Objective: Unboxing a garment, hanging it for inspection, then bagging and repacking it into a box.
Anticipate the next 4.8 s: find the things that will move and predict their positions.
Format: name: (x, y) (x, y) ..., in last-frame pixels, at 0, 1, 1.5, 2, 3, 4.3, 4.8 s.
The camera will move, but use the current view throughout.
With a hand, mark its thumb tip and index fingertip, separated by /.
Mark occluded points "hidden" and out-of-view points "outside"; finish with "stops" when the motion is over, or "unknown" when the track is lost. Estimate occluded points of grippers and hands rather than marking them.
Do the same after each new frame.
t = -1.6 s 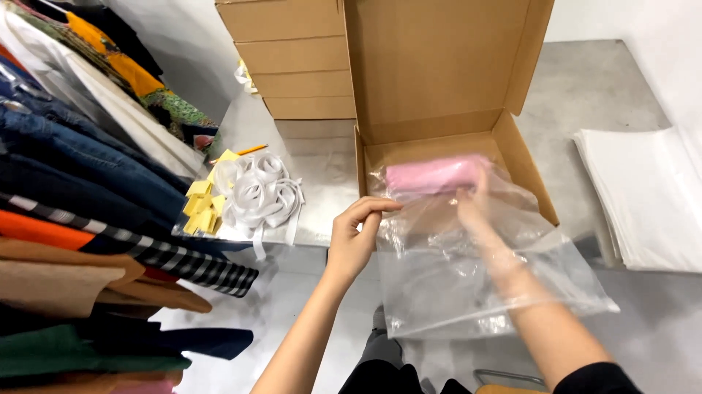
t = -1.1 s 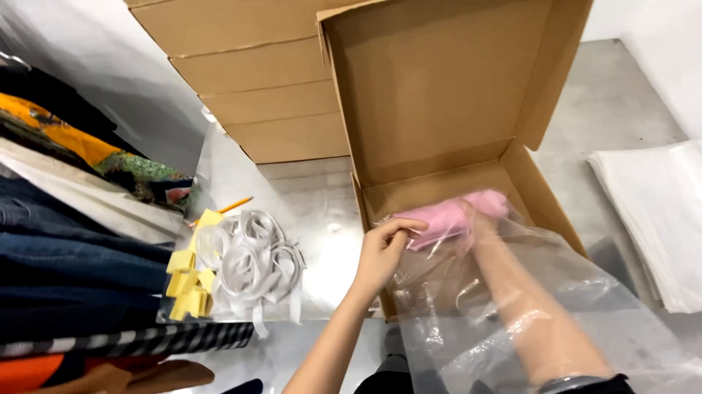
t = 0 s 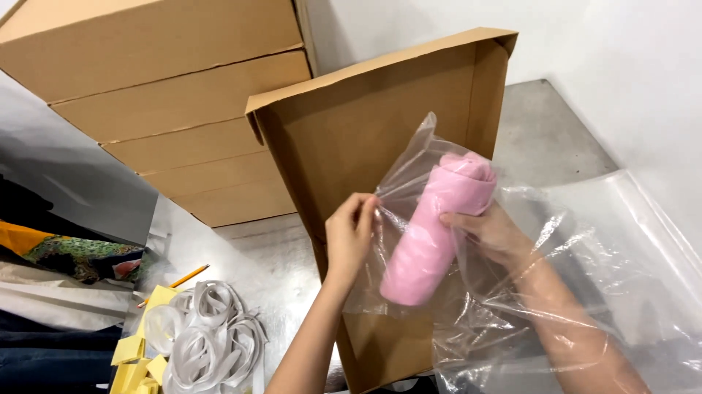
pink T-shirt: (439, 228) (656, 247) (612, 291) outside outside outside outside
clear plastic bag: (526, 268) (437, 222) (449, 269) stops
left hand: (375, 201)/(383, 203) (319, 189)/(318, 193) (568, 334)/(548, 266) (553, 353)/(539, 335) outside outside outside
right hand: (437, 220)/(440, 188) (630, 218)/(674, 194) (582, 238)/(609, 209) (653, 393)/(683, 353) outside outside outside

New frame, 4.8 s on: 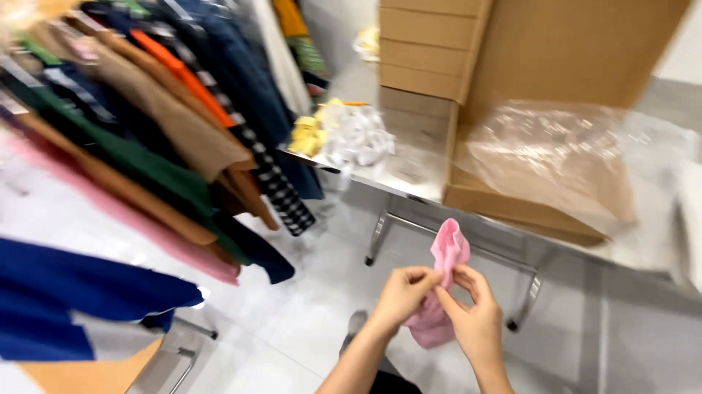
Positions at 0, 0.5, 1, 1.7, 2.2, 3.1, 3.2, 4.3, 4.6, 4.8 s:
pink T-shirt: (443, 287) (310, 269) (161, 270) (54, 289) (81, 281) (196, 273) (194, 275) (190, 289) (201, 275) (218, 260)
silver wire hanger: hidden hidden hidden outside (24, 140) (226, 201) (233, 200) (260, 226) (271, 206) (275, 198)
left hand: (441, 274)/(444, 285) (298, 252)/(301, 251) (51, 278)/(61, 267) outside/(12, 250) (29, 238)/(41, 231) (191, 235)/(197, 237) (193, 235)/(198, 236) (150, 269)/(155, 264) (147, 272)/(151, 266) (139, 267)/(145, 262)
right hand: (438, 291)/(454, 269) (320, 253)/(321, 215) (201, 195)/(188, 198) outside (65, 181)/(52, 177) (259, 172)/(244, 183) (263, 173)/(249, 183) (258, 194)/(263, 216) (274, 172)/(276, 192) (279, 168)/(283, 186)

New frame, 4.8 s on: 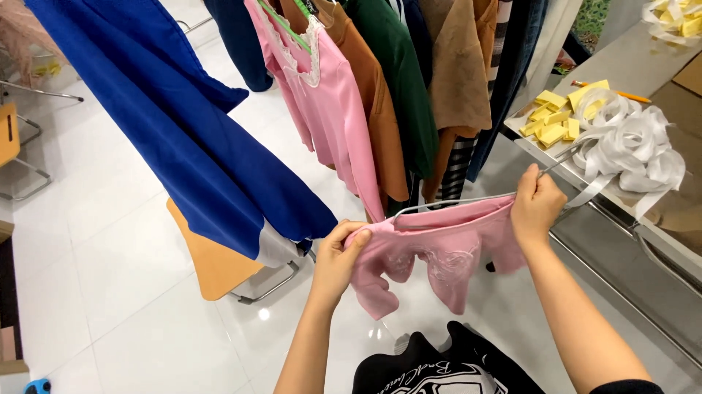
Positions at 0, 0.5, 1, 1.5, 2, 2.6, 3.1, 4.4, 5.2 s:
pink T-shirt: (433, 252) (418, 242) (450, 242) (406, 242) (406, 222) (378, 210) (276, 84) (371, 159) hidden
silver wire hanger: (505, 197) (477, 197) (443, 202) (420, 197) (385, 181) (335, 109) outside hidden hidden
left hand: (369, 233)/(376, 229) (382, 227)/(383, 220) (381, 212)/(385, 209) (365, 209)/(365, 207) (326, 190)/(333, 188) (290, 112)/(292, 93) (279, 108)/(272, 79) (611, 292)/(611, 288) outside
right hand: (535, 166)/(521, 188) (471, 176)/(482, 201) (439, 184)/(437, 180) (444, 210)/(444, 175) (502, 218)/(501, 181) (436, 202)/(408, 176) (288, 47)/(275, 20) outside/(697, 324) outside

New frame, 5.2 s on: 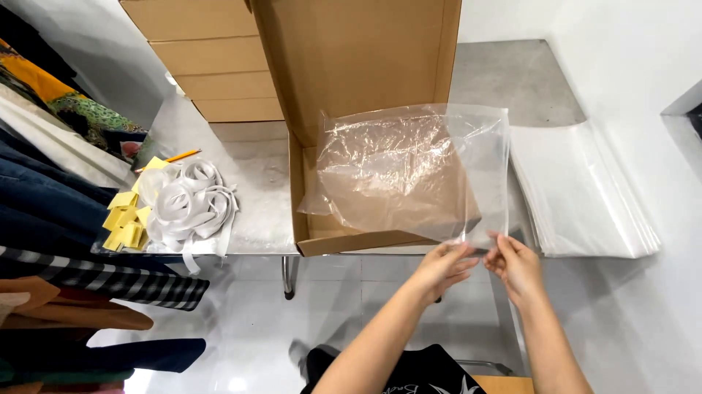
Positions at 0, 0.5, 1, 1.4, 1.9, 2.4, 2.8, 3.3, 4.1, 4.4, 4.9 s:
clear plastic bag: (411, 173) (428, 179) (396, 166) (390, 195) (393, 199) (399, 217) (397, 223) (398, 251) (404, 266) (406, 273) (398, 268)
left hand: (470, 241)/(460, 245) (396, 199)/(401, 188) (324, 199)/(320, 183) (284, 258)/(285, 251) (278, 226)/(289, 233) (289, 274)/(295, 268) (283, 243)/(292, 247) (283, 257)/(291, 265) (272, 272)/(277, 269) (267, 269)/(273, 268) (265, 263)/(269, 261)
right hand: (499, 234)/(490, 235) (514, 243)/(502, 243) (510, 243)/(500, 244) (500, 245)/(490, 246) (509, 202)/(499, 206) (509, 227)/(510, 218) (510, 218)/(498, 223) (498, 226)/(484, 235) (512, 229)/(507, 226) (515, 225)/(510, 235) (511, 209)/(505, 212)

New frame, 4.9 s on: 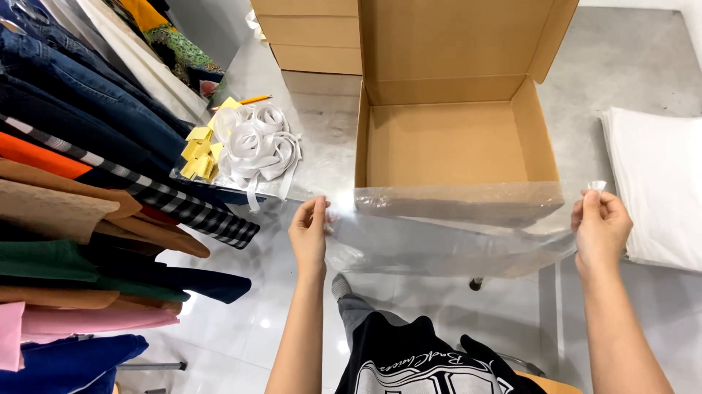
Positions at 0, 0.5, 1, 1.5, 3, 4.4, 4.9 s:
clear plastic bag: (455, 228) (447, 223) (431, 245) (419, 247) (396, 154) (406, 207) (421, 166)
left hand: (322, 200)/(325, 200) (310, 220)/(312, 219) (420, 202)/(417, 202) (410, 188)/(411, 196) (298, 102)/(300, 104) (321, 207)/(321, 204) (295, 145)/(294, 145)
right hand: (593, 191)/(584, 194) (579, 166)/(568, 174) (429, 200)/(421, 198) (418, 182)/(412, 191) (504, 86)/(495, 99) (505, 208)/(503, 206) (548, 126)/(541, 125)

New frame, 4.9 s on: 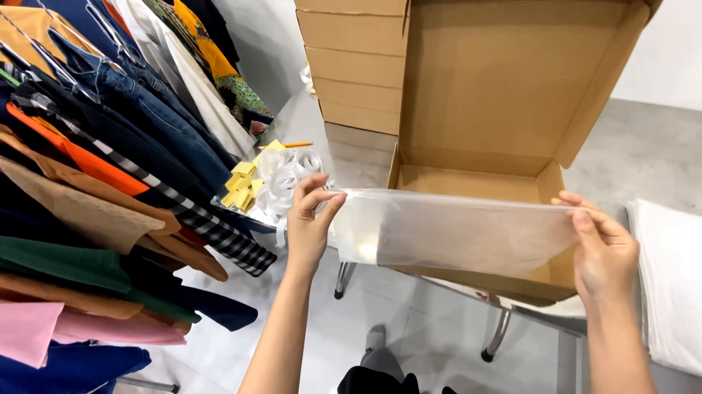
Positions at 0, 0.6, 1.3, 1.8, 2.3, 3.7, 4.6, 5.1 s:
clear plastic bag: (452, 232) (414, 190) (395, 202) (392, 208) (435, 211) outside outside outside
left hand: (341, 198)/(340, 197) (339, 136)/(339, 142) (337, 170)/(339, 176) (333, 188)/(330, 187) (364, 157)/(373, 153) (638, 237)/(627, 235) (653, 222)/(668, 182) outside
right hand: (576, 213)/(568, 211) (494, 153)/(492, 160) (474, 185)/(468, 194) (462, 210)/(466, 212) (510, 226)/(513, 223) outside outside outside

